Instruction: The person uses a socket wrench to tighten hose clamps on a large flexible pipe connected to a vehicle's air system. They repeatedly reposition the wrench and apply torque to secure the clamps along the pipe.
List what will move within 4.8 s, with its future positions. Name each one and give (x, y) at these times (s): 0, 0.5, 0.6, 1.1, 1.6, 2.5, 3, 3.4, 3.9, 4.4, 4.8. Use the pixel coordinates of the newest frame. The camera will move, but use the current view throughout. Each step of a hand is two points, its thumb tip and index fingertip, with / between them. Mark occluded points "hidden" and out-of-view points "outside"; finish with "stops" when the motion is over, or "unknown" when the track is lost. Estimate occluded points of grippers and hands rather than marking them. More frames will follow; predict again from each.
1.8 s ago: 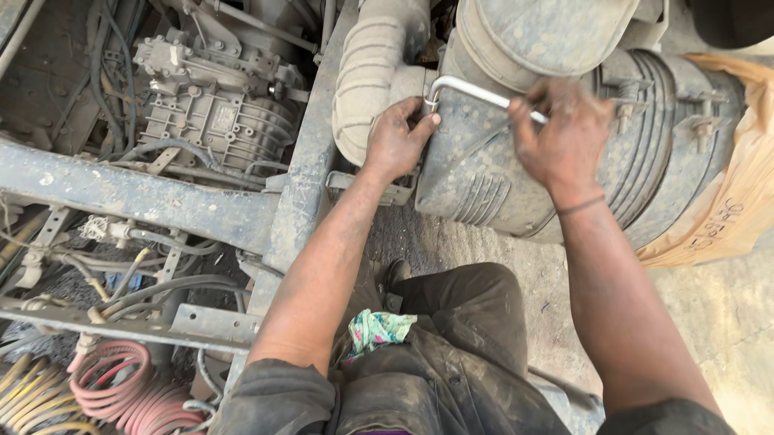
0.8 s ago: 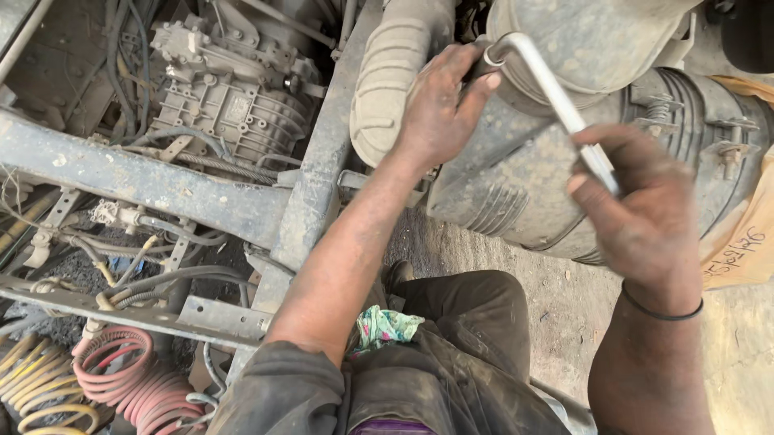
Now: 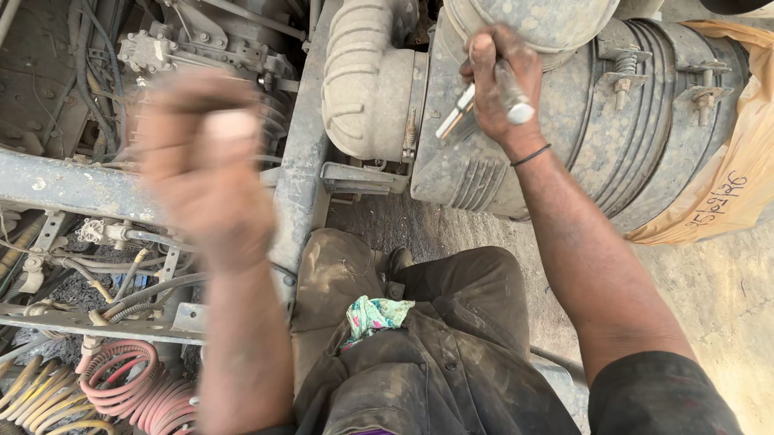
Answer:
L-shaped steel socket wrench: (498, 75) (525, 87) (526, 83) (537, 159) (522, 120) (355, 55) (354, 61) (346, 50) (376, 50) (401, 120) (470, 121)
left hand: (257, 116)/(246, 97) (323, 231)/(317, 214) (322, 244)/(317, 224) (116, 281)/(84, 257) (305, 235)/(285, 206) (310, 46)/(331, 43) (306, 44)/(333, 48) (295, 41)/(322, 52) (331, 9)/(347, 16) (359, 164)/(373, 161) (609, 199)/(595, 181)
right hand: (478, 45)/(471, 59) (492, 46)/(476, 65) (497, 42)/(483, 59) (506, 101)/(492, 126) (490, 69)/(484, 85) (387, 17)/(405, 31) (384, 48)/(401, 54) (386, 53)/(393, 46) (396, 75)/(411, 75) (394, 74)/(402, 72) (395, 99)/(416, 91)

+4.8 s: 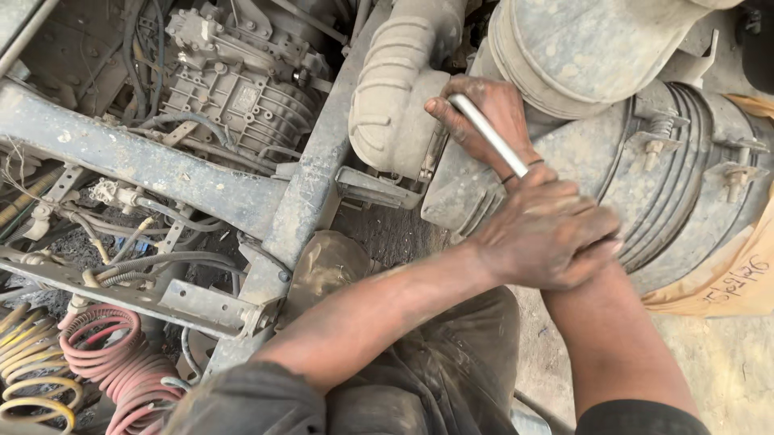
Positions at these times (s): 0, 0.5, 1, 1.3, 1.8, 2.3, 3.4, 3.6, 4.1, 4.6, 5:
L-shaped steel socket wrench: (493, 139) (485, 135) (498, 152) (497, 144) (518, 111) (520, 113) (394, 94) (393, 89) (404, 54) (387, 55) (394, 44)
left hand: (624, 243)/(612, 221) (575, 212)/(555, 194) (531, 216)/(520, 146) (453, 127)/(440, 108) (458, 136)/(444, 123) (459, 133)/(449, 122) (372, 124)/(365, 111) (442, 112)/(442, 103) (454, 124)/(450, 105) (451, 116)/(456, 118) (452, 114)/(462, 102)
right hand: (422, 104)/(444, 99) (429, 125)/(442, 109) (453, 98)/(452, 96) (515, 189)/(522, 139) (619, 84)/(668, 61) (555, 139)/(563, 131) (336, 143)/(331, 131) (317, 121)/(324, 117) (313, 45)/(334, 30) (322, 42)/(337, 35) (333, 36)/(352, 22)

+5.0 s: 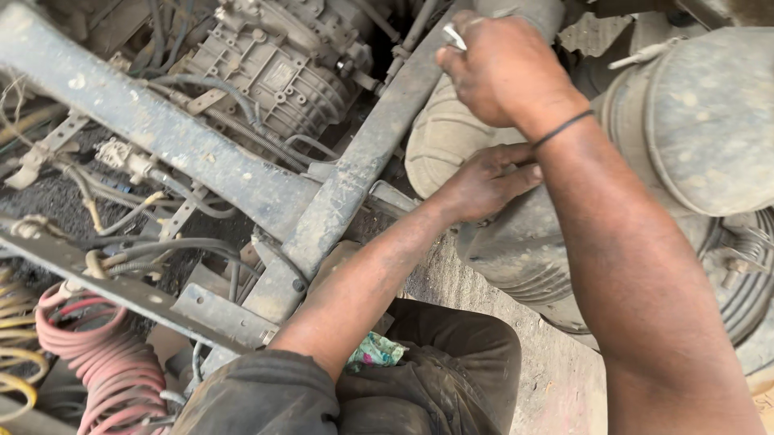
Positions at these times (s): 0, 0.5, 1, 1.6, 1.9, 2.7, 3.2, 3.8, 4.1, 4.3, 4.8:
L-shaped steel socket wrench: (496, 85) (490, 88) (599, 201) (605, 196) (604, 192) (589, 205) (522, 169) (506, 82) (487, 90) (497, 110) (610, 207)
left hand: (537, 173)/(545, 160) (523, 193)/(524, 172) (539, 195)/(528, 170) (536, 182)/(524, 166) (536, 182)/(528, 167) (540, 182)/(535, 159) (502, 157)/(506, 145) (520, 174)/(527, 165) (524, 182)/(520, 165) (526, 179)/(517, 159) (536, 178)/(519, 168)
right hand: (435, 60)/(454, 46) (444, 67)/(464, 65) (605, 282)/(628, 293) (650, 242)/(651, 233) (653, 231)/(652, 229) (657, 244)/(655, 235) (487, 248)/(499, 226) (483, 64)/(495, 78) (459, 87)/(472, 96) (402, 99)/(435, 92) (682, 271)/(695, 258)

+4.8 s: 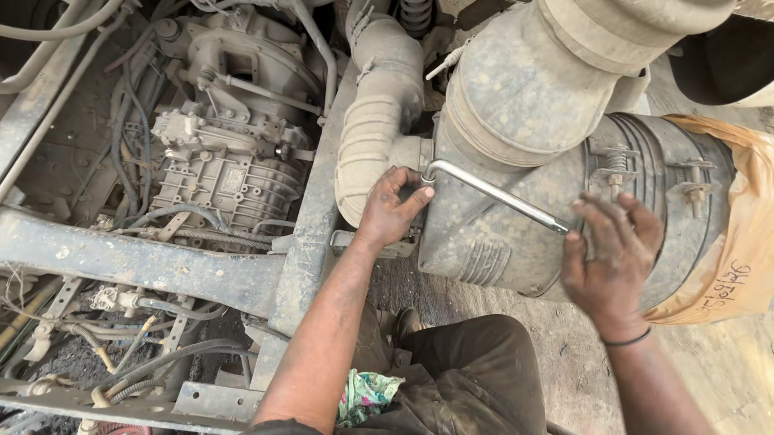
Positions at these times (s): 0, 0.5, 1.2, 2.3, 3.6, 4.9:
L-shaped steel socket wrench: (493, 192) (478, 198) (376, 170) (480, 196) (443, 208) (489, 206)
left hand: (431, 191)/(420, 187) (432, 190)/(426, 180) (419, 195)/(410, 171) (428, 193)/(422, 185) (419, 189)/(424, 181) (429, 201)/(418, 192)
right hand: (564, 225)/(572, 210) (517, 219)/(516, 205) (293, 180)/(307, 182) (527, 228)/(528, 215) (415, 267)/(425, 256) (538, 245)/(545, 230)

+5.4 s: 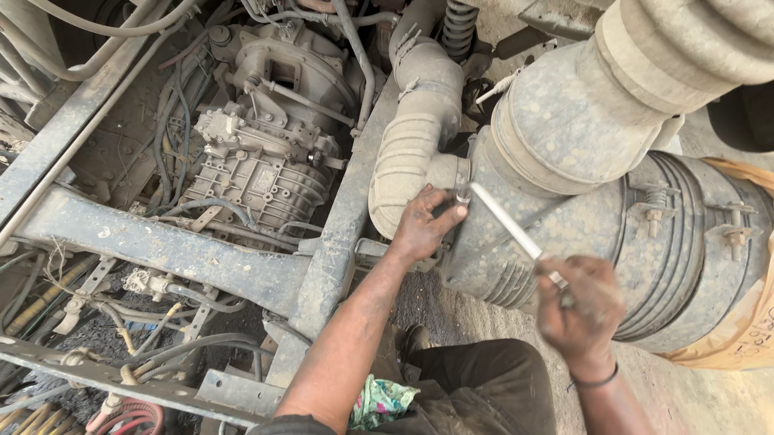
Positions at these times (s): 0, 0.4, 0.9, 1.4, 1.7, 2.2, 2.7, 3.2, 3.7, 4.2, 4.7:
L-shaped steel socket wrench: (508, 224) (440, 209) (421, 173) (514, 224) (505, 228) (514, 229) (440, 218) (429, 171) (508, 228) (507, 228) (485, 241)
left hand: (470, 210)/(466, 200) (414, 213)/(449, 212) (459, 209)/(452, 197) (471, 221)/(461, 208) (471, 218)/(461, 202) (467, 210)/(465, 198) (446, 229)/(456, 202) (470, 230)/(458, 201) (474, 221)/(463, 207) (472, 218)/(467, 204) (468, 216)/(468, 203)
right hand: (545, 271)/(546, 260) (404, 273)/(393, 248) (351, 183)/(367, 177) (544, 273)/(549, 272) (536, 282)/(538, 280) (517, 290)/(516, 292) (370, 280)/(365, 270) (356, 172)/(373, 173) (517, 309)/(536, 302) (508, 283)/(506, 290) (485, 305)/(478, 315)

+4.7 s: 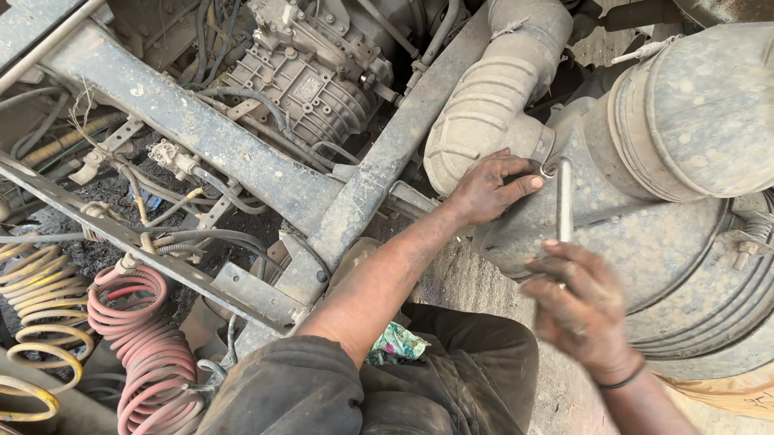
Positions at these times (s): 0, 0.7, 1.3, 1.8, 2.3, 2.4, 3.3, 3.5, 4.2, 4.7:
L-shaped steel socket wrench: (565, 211) (499, 144) (506, 154) (594, 199) (581, 204) (590, 188) (520, 146) (527, 152) (516, 119) (505, 150)
left hand: (547, 181)/(543, 169) (548, 182)/(544, 167) (547, 184)/(542, 162) (550, 181)/(537, 166) (550, 182)/(539, 168) (548, 178)/(539, 163) (437, 162)/(430, 156) (469, 166)/(466, 152) (540, 182)/(540, 165) (541, 188)/(521, 172)
right hand: (554, 276)/(546, 285) (422, 138)/(424, 140) (402, 160)/(435, 176) (599, 267)/(607, 269) (589, 263)/(592, 262) (579, 257)/(583, 257) (466, 185)/(447, 167) (457, 173)/(428, 170) (465, 72)/(467, 75) (411, 165)/(433, 163)

